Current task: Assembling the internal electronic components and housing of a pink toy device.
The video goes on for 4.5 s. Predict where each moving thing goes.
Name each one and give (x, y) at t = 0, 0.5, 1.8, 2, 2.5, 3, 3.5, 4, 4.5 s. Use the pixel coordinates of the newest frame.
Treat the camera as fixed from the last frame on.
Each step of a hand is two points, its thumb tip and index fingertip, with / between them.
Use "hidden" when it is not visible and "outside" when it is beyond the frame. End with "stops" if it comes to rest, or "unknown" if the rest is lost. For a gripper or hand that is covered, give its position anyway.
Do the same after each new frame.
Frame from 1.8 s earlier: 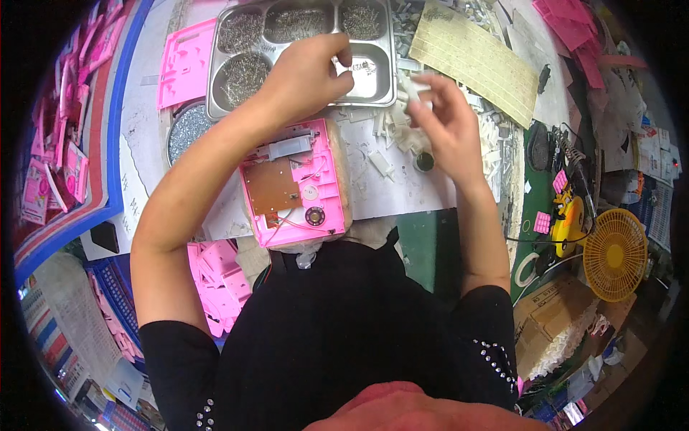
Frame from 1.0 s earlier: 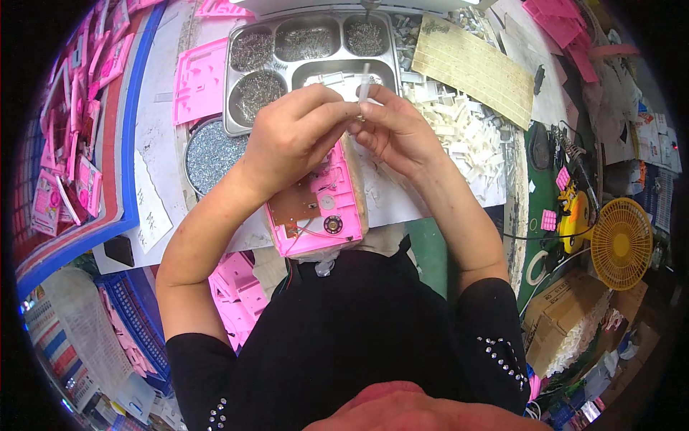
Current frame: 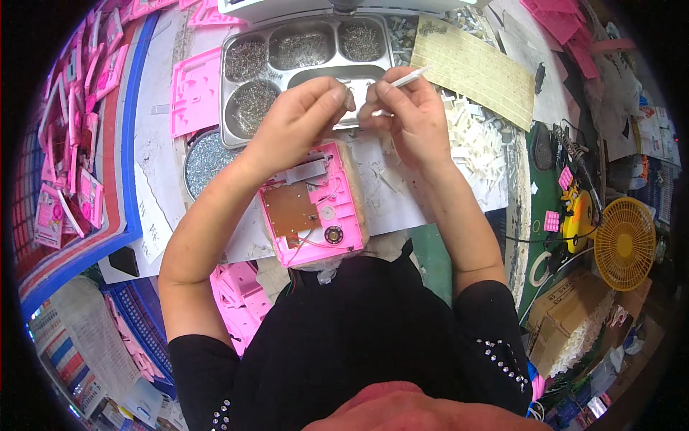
white plastic slider with pin: (406, 79) hidden (394, 148) (386, 134) (385, 127) (361, 172) (340, 212) (372, 246) (348, 209)
small metal spring: (350, 102) (350, 108) (356, 128) (358, 127) (348, 122) (326, 125) (323, 158) (320, 188) (319, 214)
left hand: (342, 91)/(344, 114) (345, 119)/(343, 104) (344, 125)/(348, 141) (354, 134)/(353, 122) (338, 123)/(332, 142) (320, 135)/(320, 129) (326, 223)/(325, 221) (319, 251)/(320, 255) (311, 226)/(307, 213)
right hand: (379, 85)/(379, 84) (353, 92)/(342, 119) (366, 132)/(366, 124) (381, 96)/(365, 136) (352, 125)/(353, 115) (372, 103)/(366, 72) (359, 219)/(334, 187) (379, 259)/(355, 232) (367, 222)/(355, 206)

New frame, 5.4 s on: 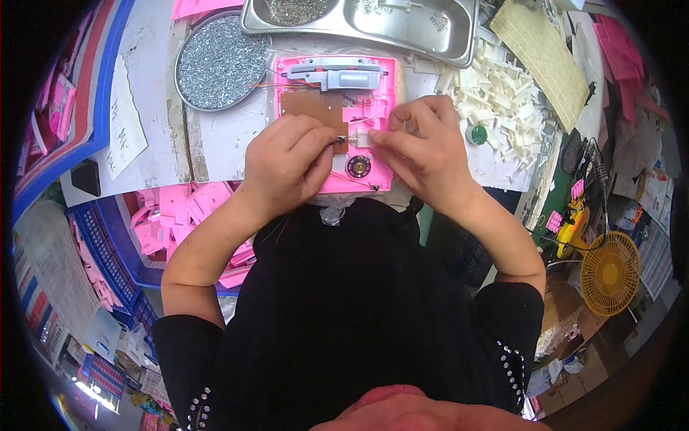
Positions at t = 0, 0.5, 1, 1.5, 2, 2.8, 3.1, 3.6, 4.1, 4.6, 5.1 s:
left hand: (327, 146)/(332, 135) (330, 145)/(334, 132) (341, 138)/(340, 124) (363, 116)/(361, 99) (332, 108)/(335, 91) (324, 130)/(328, 118) (319, 128)/(325, 117) (341, 132)/(348, 114) (338, 136)/(353, 109) (241, 113)/(244, 104) (283, 121)/(291, 110)
right hand: (385, 149)/(375, 130) (389, 119)/(384, 109) (388, 118)/(391, 110) (381, 144)/(386, 136) (384, 111)/(379, 99) (368, 111)/(370, 111) (373, 121)/(362, 108) (433, 120)/(426, 106) (510, 87)/(510, 79) (506, 76)/(501, 63) (500, 33)/(498, 22)

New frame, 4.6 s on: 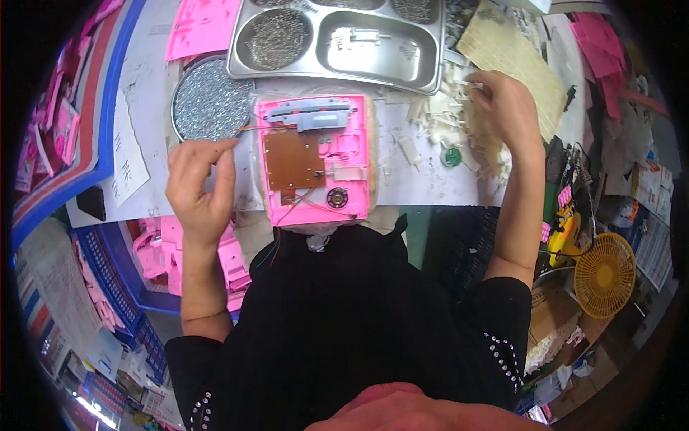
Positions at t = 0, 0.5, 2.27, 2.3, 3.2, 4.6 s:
gray plastic button with pin: hidden hidden (496, 133) (487, 134) (477, 154) hidden
left hand: (229, 154)/(230, 145) (264, 162)/(268, 152) (458, 86)/(430, 65) (469, 114)/(441, 89) outside (398, 147)/(420, 112)
right hand: (477, 92)/(471, 80) (465, 51)/(463, 40) (496, 139)/(508, 130) (483, 145)/(496, 135) (487, 176)/(491, 171) (410, 138)/(406, 148)

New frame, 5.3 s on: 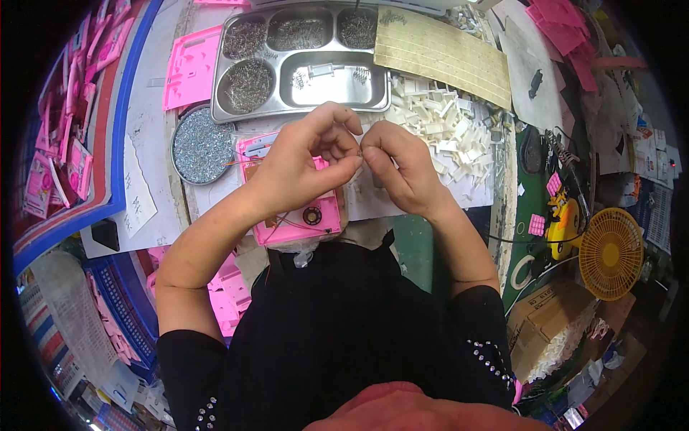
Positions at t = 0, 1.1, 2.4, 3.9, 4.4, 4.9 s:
gray plastic button with pin: hidden (380, 181) (429, 161) (349, 206) (334, 220) (331, 216)
small metal spring: (361, 157) hidden hidden (337, 214) (329, 221) (321, 214)
left hand: (356, 163)/(355, 130) (268, 193)/(272, 185) (310, 208)/(316, 201) (336, 220)/(329, 197) (323, 224)/(319, 218) (316, 216)/(312, 212)
right hand: (361, 156)/(366, 154) (410, 172)/(411, 154) (431, 174)/(431, 153) (348, 218)/(357, 176) (343, 225)/(340, 206) (339, 228)/(338, 212)

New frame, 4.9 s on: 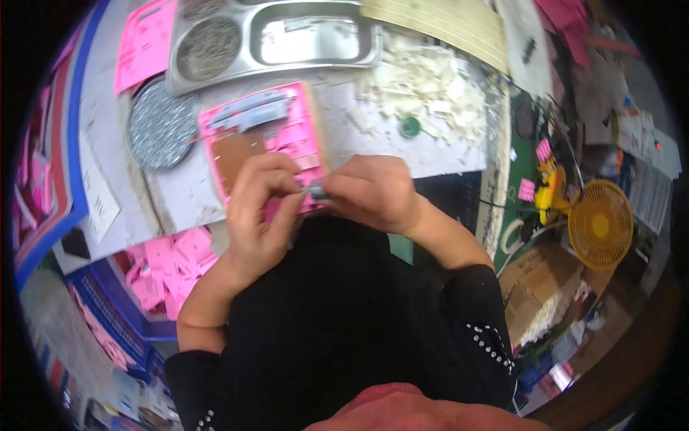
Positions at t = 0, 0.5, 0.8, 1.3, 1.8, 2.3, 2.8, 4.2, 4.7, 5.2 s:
gray plastic button with pin: (318, 191) (322, 190) (327, 168) (432, 133) (424, 148) (435, 146) (441, 148) (348, 115) (300, 137) (303, 130)
left hand: (299, 192)/(294, 188) (305, 194)/(300, 186) (287, 187)/(277, 175) (281, 175)/(279, 165) (290, 171)/(287, 156) (279, 180)/(276, 165) (257, 197)/(249, 187) (303, 150)/(298, 148) (283, 188)/(281, 176) (286, 188)/(283, 180)
right hand: (326, 203)/(325, 186) (332, 201)/(327, 177) (337, 177)/(329, 156) (426, 145)/(438, 127) (415, 160)/(426, 132) (426, 155)/(434, 137) (434, 159)/(444, 138) (355, 128)/(351, 104) (314, 145)/(302, 126) (314, 142)/(305, 119)

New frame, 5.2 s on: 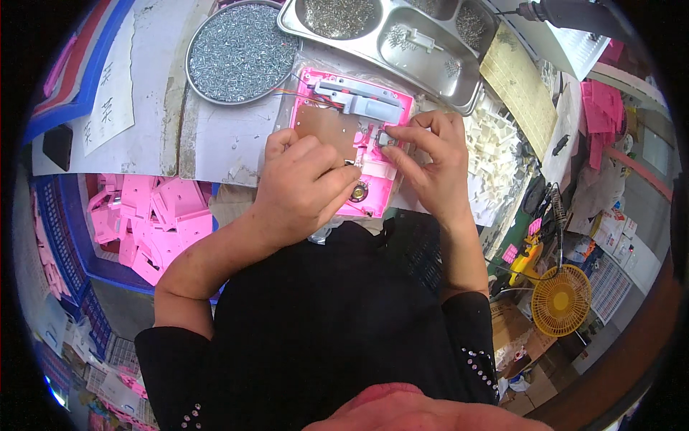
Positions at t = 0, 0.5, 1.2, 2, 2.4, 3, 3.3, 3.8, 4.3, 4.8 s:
left hand: (348, 184)/(352, 176) (298, 108)/(297, 85) (370, 162)/(384, 142) (357, 166)/(372, 144) (302, 129)/(303, 118) (303, 135)/(306, 120) (333, 153)/(359, 128) (368, 141)/(372, 136) (366, 139)/(363, 136) (369, 136)/(364, 131)
right hand: (388, 152)/(394, 129) (390, 151)/(395, 129) (398, 142)/(400, 147) (397, 139)/(404, 142) (396, 131)/(408, 120) (348, 127)/(350, 119) (377, 151)/(382, 139) (389, 164)/(390, 155) (401, 135)/(406, 127) (386, 140)/(394, 135)

